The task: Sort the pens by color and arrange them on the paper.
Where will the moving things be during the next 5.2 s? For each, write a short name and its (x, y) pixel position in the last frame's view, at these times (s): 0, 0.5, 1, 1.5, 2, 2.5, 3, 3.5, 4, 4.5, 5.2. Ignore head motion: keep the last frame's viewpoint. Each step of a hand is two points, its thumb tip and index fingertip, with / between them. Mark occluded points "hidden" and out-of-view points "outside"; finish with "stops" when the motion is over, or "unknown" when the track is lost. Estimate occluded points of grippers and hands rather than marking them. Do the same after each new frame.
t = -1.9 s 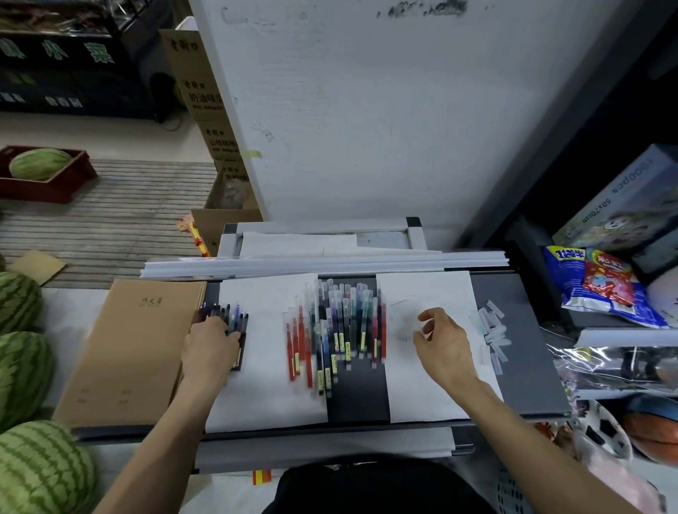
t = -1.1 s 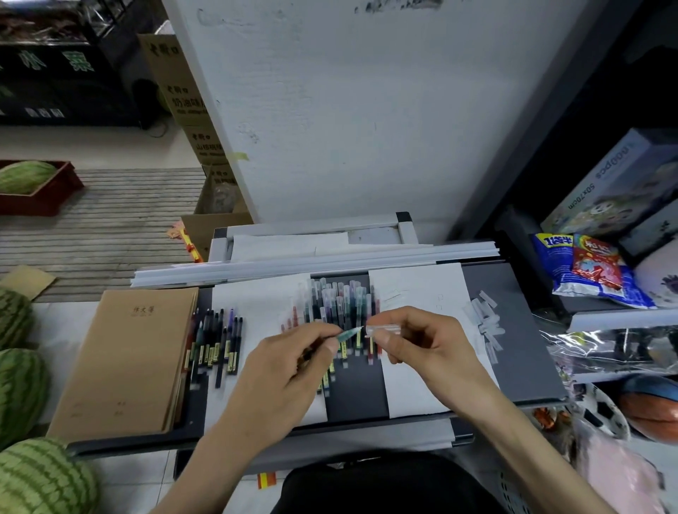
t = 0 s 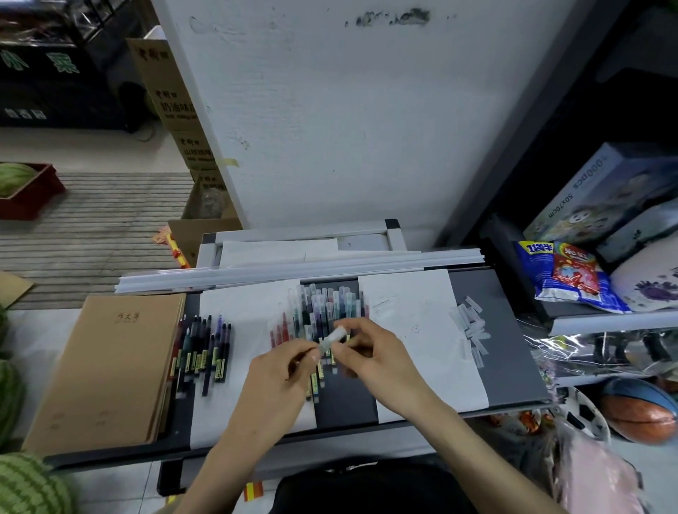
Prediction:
green gel pen: (321, 348) (268, 340) (282, 338) hidden hidden hidden hidden hidden hidden hidden hidden
black gel pen: (226, 351) (226, 351) (226, 351) (230, 340) (233, 333) (318, 344) (332, 346) (352, 357) (356, 343) (380, 337) (374, 339)
black gel pen: (220, 354) (220, 354) (220, 354) (220, 354) (220, 354) (220, 354) (220, 354) (220, 354) (220, 354) (220, 354) (227, 335)
clear pen cap: (336, 336) (276, 333) (289, 325) hidden hidden hidden hidden hidden hidden hidden hidden
clear pen cap: hidden hidden (463, 344) (397, 338) (363, 349) (378, 334) (379, 332) (373, 349) (379, 329) (383, 311) (372, 313)
left hand: (316, 352)/(324, 358) (271, 339)/(268, 342) (288, 331)/(277, 331) (234, 341)/(232, 347) (232, 345)/(227, 359) (319, 355)/(325, 357) (327, 353)/(333, 348) (344, 358)/(349, 367) (362, 343)/(367, 370) (304, 352)/(315, 355) (222, 348)/(217, 353)
right hand: (335, 344)/(334, 330) (460, 346)/(465, 341) (465, 348)/(466, 337) (395, 340)/(392, 325) (366, 347)/(359, 349) (369, 336)/(366, 336) (376, 331)/(369, 332) (364, 350)/(359, 349) (368, 336)/(361, 350) (377, 307)/(386, 325) (395, 312)/(391, 305)

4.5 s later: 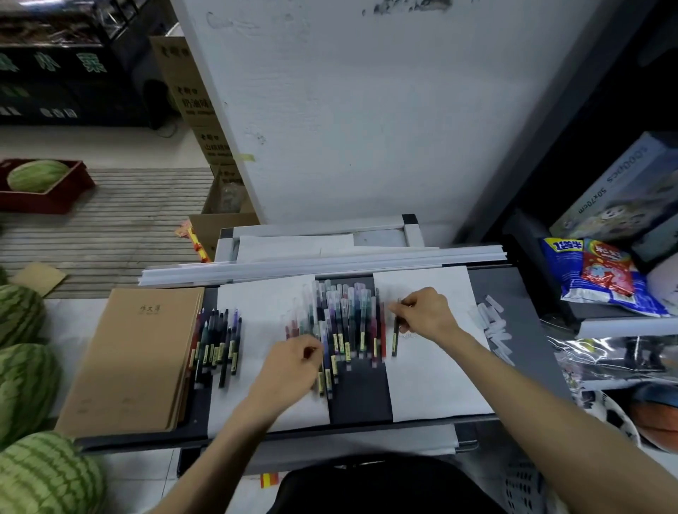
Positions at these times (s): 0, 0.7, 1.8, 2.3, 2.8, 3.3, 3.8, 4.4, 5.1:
black gel pen: (236, 348) (243, 330) (349, 342) (353, 344) (360, 353) (354, 358) (406, 352) (395, 352) (395, 352)
purple gel pen: (233, 333) (233, 333) (233, 333) (233, 333) (233, 333) (233, 333) (233, 333) (235, 325) (257, 329)
clear pen cap: hidden hidden (395, 332) (392, 332) (389, 339) (374, 339) (408, 324) (395, 322) (395, 322)
left hand: (318, 348)/(328, 352) (238, 341)/(233, 346) (351, 344)/(356, 356) (351, 346)/(356, 354) (364, 349)/(375, 366) (362, 357)/(360, 383) (264, 356)/(269, 352) (238, 339)/(232, 342) (257, 342)/(255, 350)
right hand: (393, 304)/(402, 323) (411, 310)/(407, 303) (396, 327)/(387, 338) (387, 331)/(383, 333) (377, 341)/(376, 350) (364, 351)/(355, 358) (400, 317)/(411, 333) (412, 308)/(409, 302) (419, 299)/(418, 298)

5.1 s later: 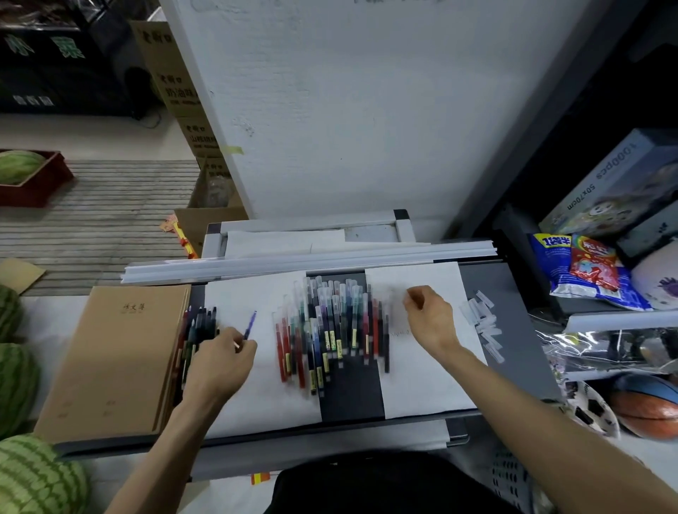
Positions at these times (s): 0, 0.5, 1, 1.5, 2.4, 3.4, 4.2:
purple gel pen: (247, 330) (334, 347) (347, 364) (355, 348) (395, 339) stops
black gel pen: hidden (217, 364) (217, 364) (217, 364) (217, 340) (264, 342) (353, 350)
clear pen cap: (408, 297) (371, 335) (376, 353) (382, 330) (398, 309) (392, 305) (392, 305)
left hand: (247, 341)/(245, 348) (326, 351)/(325, 363) (342, 364)/(334, 386) (356, 349)/(358, 369) (217, 353)/(213, 366) (256, 341)/(261, 353) (344, 350)/(354, 349)
right hand: (411, 295)/(410, 294) (378, 333)/(365, 332) (371, 354)/(365, 355) (365, 341)/(359, 354) (391, 314)/(407, 331) (475, 316)/(476, 318) (387, 332)/(377, 335)

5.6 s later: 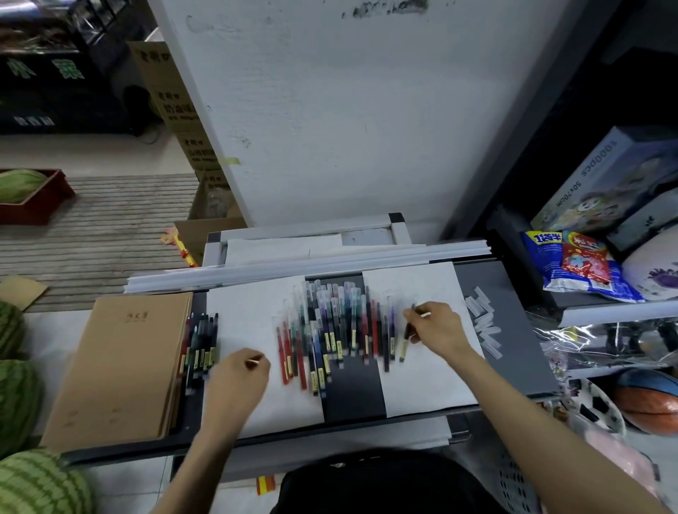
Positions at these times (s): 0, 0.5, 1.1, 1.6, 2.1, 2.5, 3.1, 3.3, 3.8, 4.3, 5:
black gel pen: (214, 341) (214, 341) (220, 329) (235, 349) (315, 321) (329, 329) (337, 346) (345, 347) (363, 342) (394, 346) (414, 337)
black gel pen: hidden hidden hidden hidden (210, 346) (210, 346) (210, 346) (210, 346) (210, 346) (210, 346) (215, 325)
clear pen cap: hidden hidden hidden (467, 298) (406, 286) (390, 300) (376, 320) (382, 321) (391, 323) (413, 321) (411, 308)
left hand: (262, 358)/(267, 357) (215, 348)/(206, 356) (207, 360)/(207, 357) (236, 360)/(234, 369) (304, 332)/(321, 346) (329, 320)/(345, 333) (334, 336)/(332, 356) (343, 336)/(335, 362) (356, 344)/(352, 362) (280, 351)/(278, 365) (207, 351)/(209, 346)
right hand: (406, 309)/(410, 320) (401, 317)/(412, 332) (473, 308)/(479, 308) (468, 306)/(473, 309) (403, 285)/(402, 288) (392, 301)/(382, 298) (374, 322)/(366, 320) (381, 322)/(374, 323) (384, 323)/(378, 341) (403, 323)/(403, 337) (412, 313)/(424, 328)

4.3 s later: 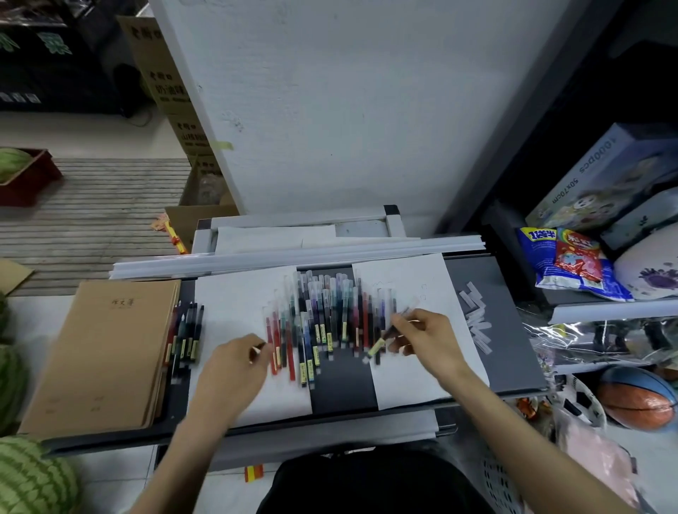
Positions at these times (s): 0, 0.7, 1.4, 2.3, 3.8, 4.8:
black gel pen: (383, 340) (405, 331) stops
black gel pen: (197, 335) (202, 314) (233, 331) (357, 323) (408, 349) (412, 343)
clear pen cap: (405, 315) (403, 302) stops
clear pen cap: hidden hidden (462, 296) (379, 304) (407, 315) (407, 309)
left hand: (269, 342)/(266, 356) (194, 340)/(196, 335) (234, 334)/(233, 333) (352, 324)/(359, 330) (266, 345)/(275, 337) (197, 344)/(199, 349)
right hand: (394, 317)/(394, 330) (404, 306)/(415, 321) (468, 295)/(473, 301) (391, 302)/(390, 285) (411, 311)/(403, 292) (474, 298)/(476, 292)

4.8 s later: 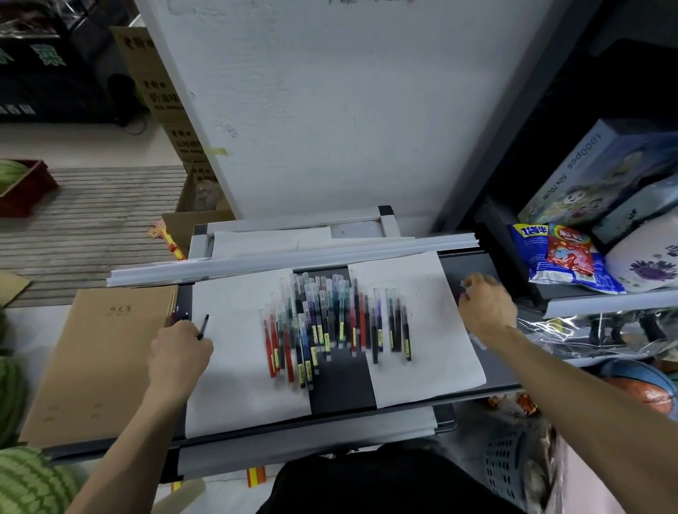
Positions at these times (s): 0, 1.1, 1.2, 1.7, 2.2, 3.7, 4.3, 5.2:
black gel pen: (201, 331) (308, 321) (314, 317) (326, 326) (333, 346) (415, 336) stops
black gel pen: hidden hidden hidden hidden hidden (190, 333) (197, 337) (275, 325)
clear pen cap: hidden (395, 288) (384, 295) (379, 315) (364, 338) (413, 306) (408, 309) (408, 309)
clear pen cap: hidden (468, 285) (468, 285) (468, 285) (468, 285) (468, 285) (452, 270) (428, 250)
left hand: (195, 348)/(197, 353) (309, 326)/(314, 329) (319, 321)/(324, 324) (330, 331)/(337, 328) (334, 342)/(338, 349) (188, 350)/(182, 359) (195, 354)/(190, 364) (265, 328)/(273, 341)
right hand: (469, 294)/(471, 289) (396, 295)/(394, 289) (389, 302)/(383, 294) (377, 325)/(373, 311) (364, 341)/(360, 332) (408, 310)/(421, 327) (452, 290)/(456, 282) (429, 270)/(420, 264)

